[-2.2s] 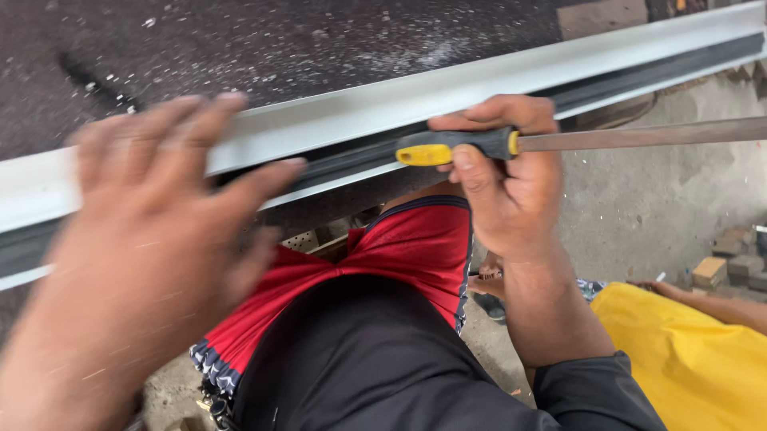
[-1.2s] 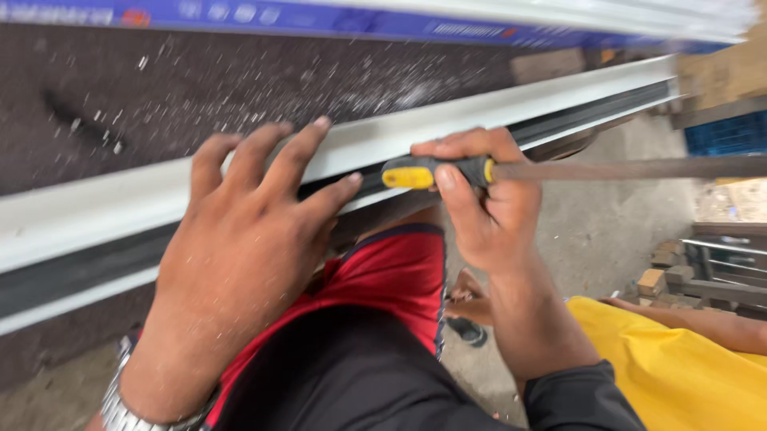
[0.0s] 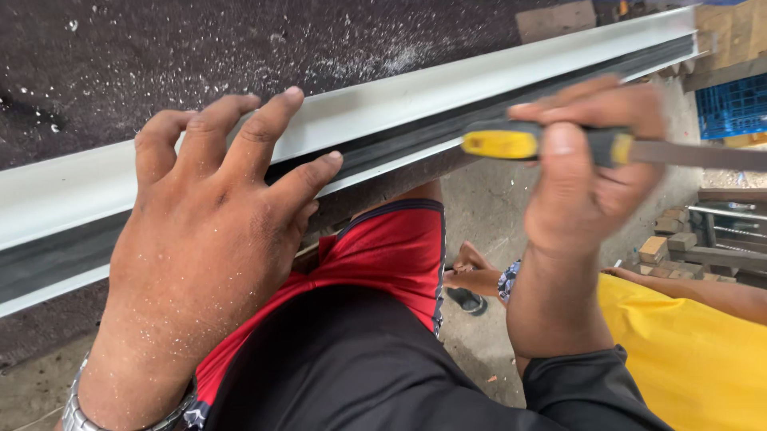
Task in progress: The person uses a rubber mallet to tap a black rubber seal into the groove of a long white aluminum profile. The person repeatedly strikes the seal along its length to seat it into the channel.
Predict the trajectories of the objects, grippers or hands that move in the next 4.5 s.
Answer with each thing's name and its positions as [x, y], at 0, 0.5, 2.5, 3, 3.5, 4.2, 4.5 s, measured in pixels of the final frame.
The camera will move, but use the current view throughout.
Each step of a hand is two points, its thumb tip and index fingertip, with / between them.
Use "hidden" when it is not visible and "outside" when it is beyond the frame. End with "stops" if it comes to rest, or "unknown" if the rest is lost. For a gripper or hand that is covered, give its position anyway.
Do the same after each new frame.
metal file with yellow and black handle: [653, 152] [627, 129] hidden hidden hidden [532, 90] [592, 132]
long white aluminum profile with black rubber seal: [342, 136] [347, 137] outside outside outside [321, 162] [322, 155]
left hand: [305, 215]/[323, 162] [305, 211]/[322, 164] [214, 221]/[267, 187] [312, 197]/[338, 166] [132, 266]/[213, 203] [326, 218]/[348, 173] [325, 212]/[339, 175]

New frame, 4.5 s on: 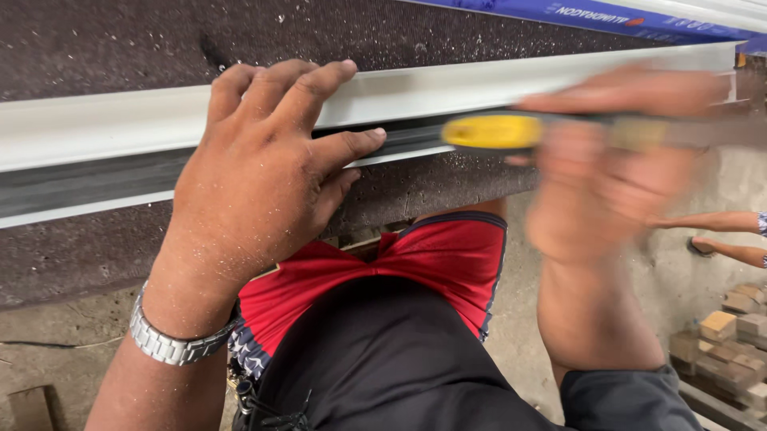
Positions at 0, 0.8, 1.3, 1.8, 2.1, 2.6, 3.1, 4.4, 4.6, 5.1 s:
metal file with yellow and black handle: [659, 131] [698, 89] [683, 116] [660, 104] [593, 77] [618, 114] [729, 171] outside [708, 73] [700, 67]
long white aluminum profile with black rubber seal: [360, 117] [403, 87] [408, 95] [420, 92] [386, 88] [385, 103] [394, 98] [393, 89] [399, 87] [403, 86]
left hand: [351, 177]/[372, 141] [351, 158]/[359, 118] [349, 161]/[359, 122] [357, 158]/[379, 112] [364, 166]/[393, 109] [376, 166]/[404, 115] [377, 166]/[406, 113] [366, 158]/[395, 108] stops
right hand: [514, 119]/[530, 98] [520, 92]/[533, 68] [539, 110]/[559, 89] [530, 88]/[546, 74] [482, 99]/[491, 86] [551, 123]/[561, 112] [613, 110]/[609, 102] [706, 70]/[707, 67] [713, 64]/[691, 79] [722, 52]/[715, 57]

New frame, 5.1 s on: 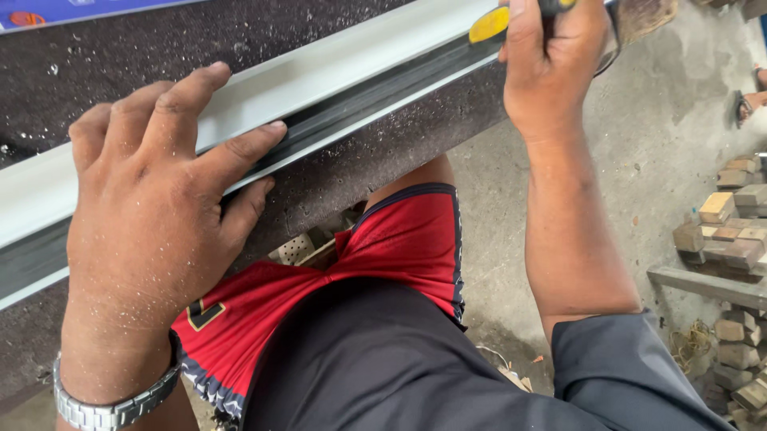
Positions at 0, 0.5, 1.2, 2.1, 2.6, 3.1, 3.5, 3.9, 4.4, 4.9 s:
metal file with yellow and black handle: [545, 7] [623, 0] [575, 19] [686, 54] [673, 72] [700, 62] [693, 63] [720, 69] [699, 59] [707, 87]
long white aluminum profile with black rubber seal: [270, 110] [263, 110] [266, 108] [290, 129] [301, 126] [271, 104] [240, 84] [249, 68] [197, 98] [164, 128]
left hand: [262, 189]/[269, 135] [262, 190]/[267, 136] [262, 187]/[273, 131] [201, 234]/[223, 170] [209, 242]/[211, 178] [405, 128]/[443, 49] [446, 80]/outside [449, 82]/outside [470, 55]/outside [442, 88]/outside
right hand: outside outside [502, 15]/[481, 27] [591, 28]/[563, 23] outside outside outside outside outside outside/[588, 25]

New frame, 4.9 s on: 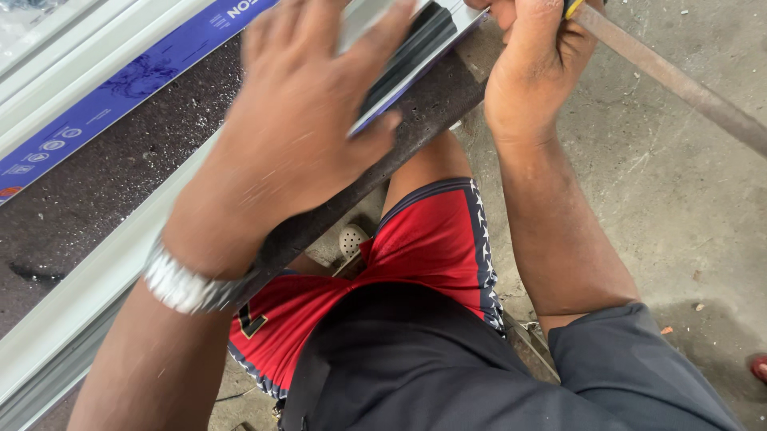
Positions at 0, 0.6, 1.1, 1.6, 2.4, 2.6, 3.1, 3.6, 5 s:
metal file with yellow and black handle: [641, 56] [500, 14] outside outside [532, 22] [548, 10] [478, 33] [434, 55] [446, 38]
long white aluminum profile with black rubber seal: [168, 215] [258, 204] [268, 203] [264, 201] [256, 200] [257, 199] [256, 203] [246, 206] [220, 209]
left hand: [378, 128]/[392, 12] [186, 277]/[168, 245] [196, 270]/[188, 261] [197, 267]/[186, 258] [189, 269]/[181, 259] [192, 267]/[182, 255] [188, 267]/[178, 255] [186, 268]/[174, 255] [176, 269]/[171, 254]
right hand: outside/[510, 31] outside/[567, 17] outside outside [468, 26]/[470, 29] [459, 21]/[459, 21] [428, 46]/[435, 51] [405, 68]/[414, 69] [383, 78]/[385, 84]

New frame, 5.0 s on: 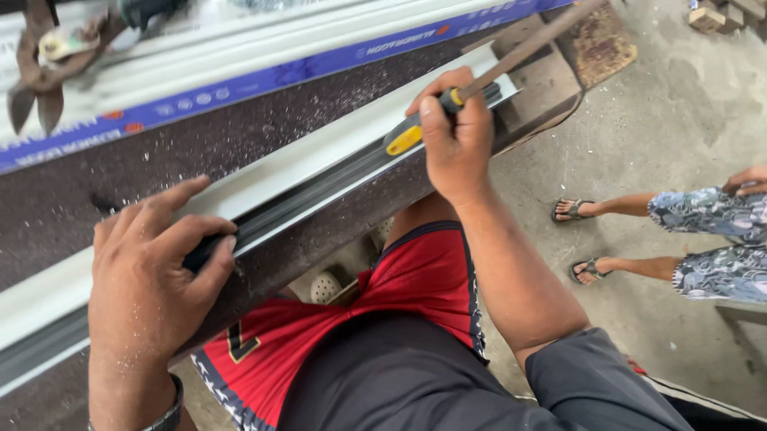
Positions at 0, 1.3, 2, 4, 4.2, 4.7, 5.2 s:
metal file with yellow and black handle: [491, 75] [298, 236] [332, 193] [322, 129] [357, 163] [329, 200] [503, 117]
long white aluminum profile with black rubber seal: [258, 201] outside [120, 299] outside outside [222, 236] [290, 232]
left hand: [226, 248]/[223, 234] [236, 307]/[210, 270] [99, 366]/outside [183, 319]/[93, 277] [177, 353]/[69, 306] [179, 318]/[88, 258] [257, 279]/[255, 242]
right hand: [432, 101]/[433, 107] [376, 230]/[371, 198] [372, 188]/[369, 169] [364, 175]/[366, 164] [344, 170]/[347, 158] [382, 167]/[376, 158] [516, 143]/[507, 136]

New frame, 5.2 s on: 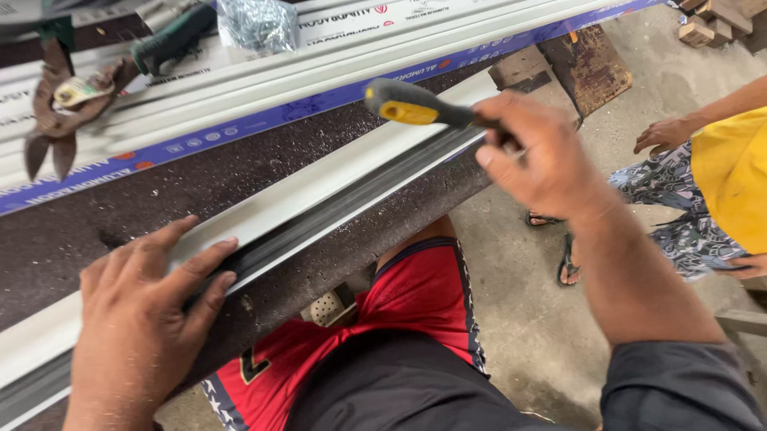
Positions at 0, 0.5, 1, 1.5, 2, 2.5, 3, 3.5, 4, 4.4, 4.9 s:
metal file with yellow and black handle: [479, 120] [589, 87] [565, 88] [523, 106] [509, 117] [478, 141] [463, 146] [518, 118] [489, 137] [468, 147] [442, 158]
long white aluminum profile with black rubber seal: [258, 233] [282, 216] [278, 217] [272, 226] [257, 240] [252, 238] [256, 247] [273, 235] [283, 241] [274, 240] [261, 251]
left hand: [227, 281]/[226, 243] [217, 280]/[208, 243] [213, 281]/[200, 254] [216, 281]/[205, 250] [224, 278]/[213, 252] [233, 274]/[223, 249] [195, 340]/[123, 263] [183, 345]/[125, 288] [165, 339]/[162, 299] [178, 344]/[140, 286] [195, 345]/[136, 282]
right hand: [493, 146]/[485, 139] [582, 69]/[592, 99] [563, 69]/[568, 92] [522, 80]/[532, 104] [496, 106]/[513, 128] [476, 118]/[496, 140] [464, 125]/[483, 143] [511, 94]/[519, 124] [493, 110]/[509, 132] [484, 124]/[501, 142] [445, 139]/[464, 153]

